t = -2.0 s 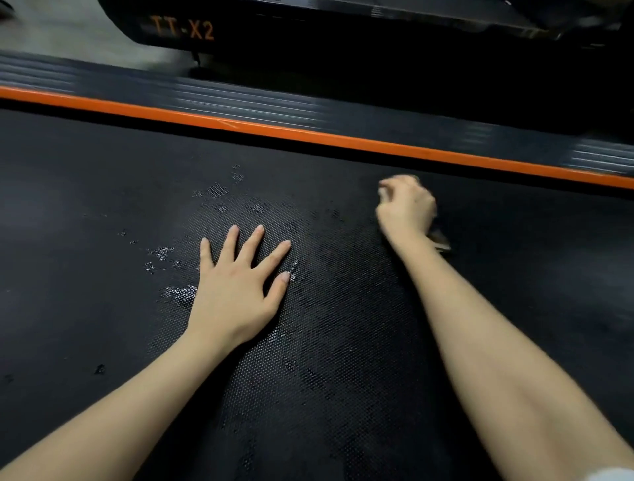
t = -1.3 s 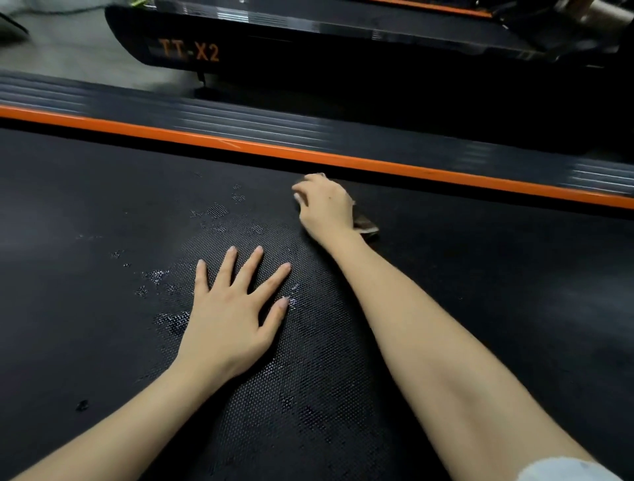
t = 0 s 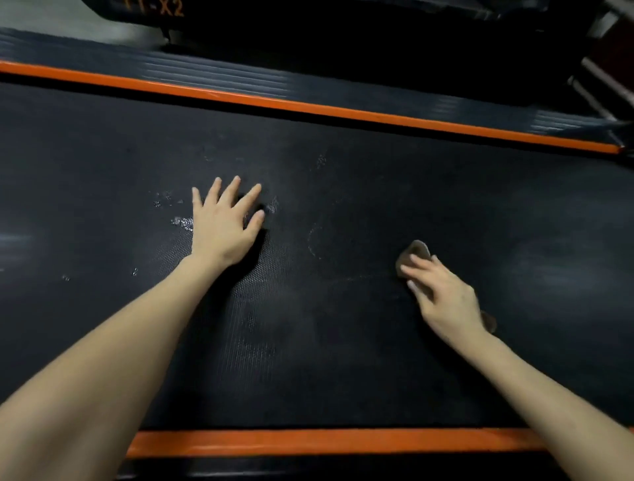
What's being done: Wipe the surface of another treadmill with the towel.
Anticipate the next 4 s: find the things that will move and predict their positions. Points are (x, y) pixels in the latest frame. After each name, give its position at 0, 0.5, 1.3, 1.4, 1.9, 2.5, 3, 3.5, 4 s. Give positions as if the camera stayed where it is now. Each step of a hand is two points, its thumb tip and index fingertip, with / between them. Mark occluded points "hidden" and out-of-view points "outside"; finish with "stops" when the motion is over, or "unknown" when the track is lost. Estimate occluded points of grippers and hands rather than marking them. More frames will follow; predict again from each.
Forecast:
brown towel with white trim: (415, 260) (401, 340) (352, 277) (347, 251) (350, 233) (310, 205) (323, 180) (312, 155) (304, 143)
left hand: (262, 211)/(257, 188) (229, 281)/(234, 250) (226, 281)/(233, 247) (227, 282)/(232, 249) (191, 249)/(197, 219) (180, 201)/(184, 178) (180, 200)/(185, 181) (180, 201)/(184, 182) (181, 201)/(174, 180)
right hand: (408, 283)/(402, 270) (408, 378)/(388, 356) (355, 293)/(342, 281) (342, 247)/(337, 233) (342, 238)/(339, 221) (304, 210)/(295, 197) (317, 182)/(311, 171) (304, 157)/(298, 152) (300, 147)/(293, 137)

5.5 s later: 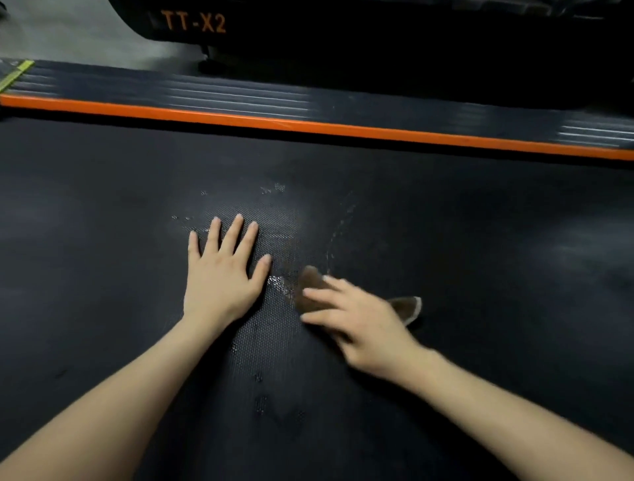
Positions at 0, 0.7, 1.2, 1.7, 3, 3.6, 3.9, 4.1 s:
brown towel with white trim: (317, 296) (475, 325) (420, 412) (371, 441) (325, 383) (235, 432) (284, 263) (220, 331)
left hand: (268, 256)/(252, 226) (263, 313)/(259, 271) (213, 350)/(216, 303) (209, 351)/(213, 301) (179, 327)/(181, 282) (174, 292)/(176, 253) stops
right hand: (331, 328)/(306, 319) (460, 346)/(446, 323) (394, 443)/(385, 386) outside/(354, 409) (309, 432)/(308, 371) (243, 478)/(222, 426) (288, 267)/(275, 240) (237, 363)/(216, 330)

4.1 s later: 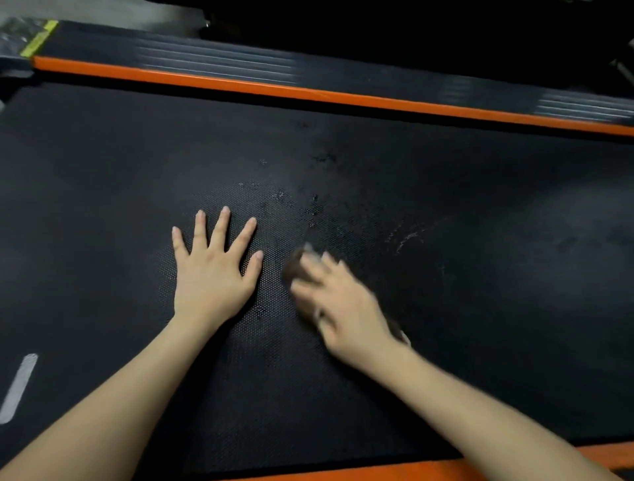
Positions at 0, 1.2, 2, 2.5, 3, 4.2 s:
brown towel with white trim: (305, 284) (297, 218) (284, 212) (269, 171) (258, 135) (338, 132)
left hand: (260, 250)/(251, 217) (247, 206)/(240, 180) (248, 208)/(241, 180) (248, 207)/(241, 180) (247, 206)/(241, 177) (248, 208)/(240, 183)
right hand: (325, 310)/(300, 283) (304, 242)/(284, 225) (293, 224)/(279, 205) (269, 172)/(260, 155) (256, 132)/(248, 117) (335, 128)/(327, 117)

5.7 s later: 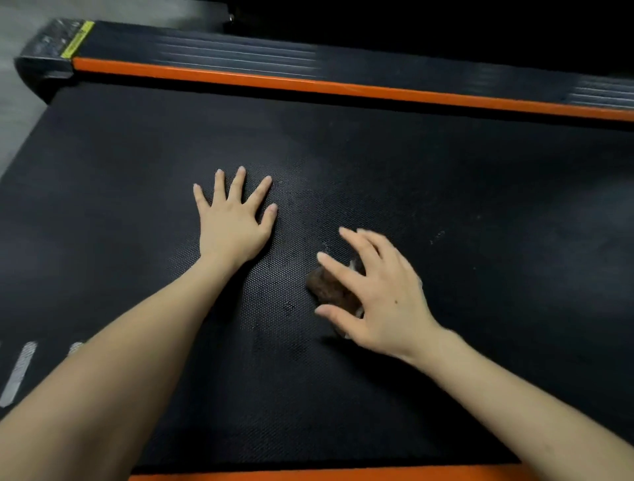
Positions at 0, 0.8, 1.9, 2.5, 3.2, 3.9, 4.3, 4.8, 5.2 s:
brown towel with white trim: (334, 289) (348, 275) (426, 378) (358, 350) (300, 310) (302, 258) (315, 185) (291, 173) (299, 193)
left hand: (273, 204)/(267, 176) (264, 260)/(263, 226) (244, 304)/(244, 260) (245, 295)/(247, 260) (184, 282)/(211, 240) (190, 232)/(205, 198) stops
right hand: (318, 302)/(324, 257) (327, 291)/(327, 270) (412, 409)/(396, 379) (345, 383)/(338, 328) (278, 327)/(302, 286) (290, 277)/(290, 256) (305, 194)/(306, 183) (285, 190)/(282, 182) (286, 217)/(291, 185)

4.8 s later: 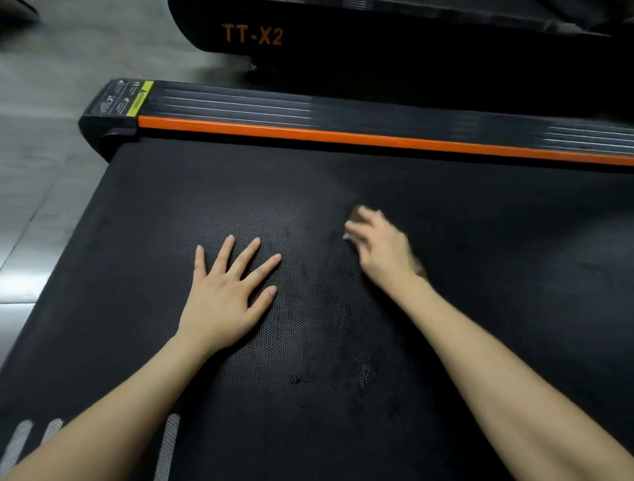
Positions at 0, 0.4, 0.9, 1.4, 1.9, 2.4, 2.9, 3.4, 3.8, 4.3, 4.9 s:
brown towel with white trim: (356, 224) (371, 245) (367, 201) (349, 190) (330, 179) (291, 191) (324, 183) (329, 222) (332, 243) (415, 361) (318, 417)
left hand: (273, 286)/(276, 255) (274, 286)/(275, 255) (259, 241)/(254, 211) (258, 242)/(254, 216) (258, 242)/(253, 217) (258, 243)/(254, 219) (259, 244)/(254, 221) (254, 238)/(253, 210) (249, 237)/(253, 212) (197, 355)/(203, 307) (191, 378)/(197, 325)
right hand: (350, 240)/(345, 232) (362, 269)/(359, 236) (362, 210)/(363, 191) (358, 201)/(346, 187) (331, 189)/(328, 172) (282, 203)/(278, 196) (274, 164)/(274, 162) (284, 225)/(277, 216) (331, 247)/(325, 237) (415, 388)/(399, 352) (290, 456)/(320, 392)

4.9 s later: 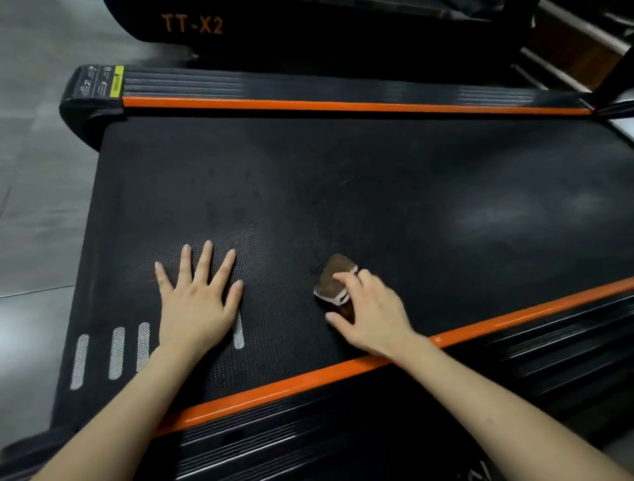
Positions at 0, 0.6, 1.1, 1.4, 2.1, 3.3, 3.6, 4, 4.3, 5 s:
brown towel with white trim: (338, 285) (382, 274) (357, 290) (351, 288) (285, 264) (272, 265) (256, 192) (254, 160) (226, 206) (255, 153)
left hand: (239, 281)/(228, 252) (238, 280)/(229, 250) (242, 282)/(229, 246) (243, 280)/(232, 247) (219, 250)/(215, 223) (218, 249)/(215, 224) (212, 240)/(208, 215) (186, 217)/(177, 193) stops
right hand: (325, 309)/(335, 273) (381, 293)/(364, 283) (352, 300)/(333, 274) (348, 328)/(325, 306) (290, 285)/(307, 251) (259, 288)/(251, 260) (249, 198)/(247, 183) (243, 160)/(250, 149) (227, 208)/(219, 193) (208, 137)/(211, 124)

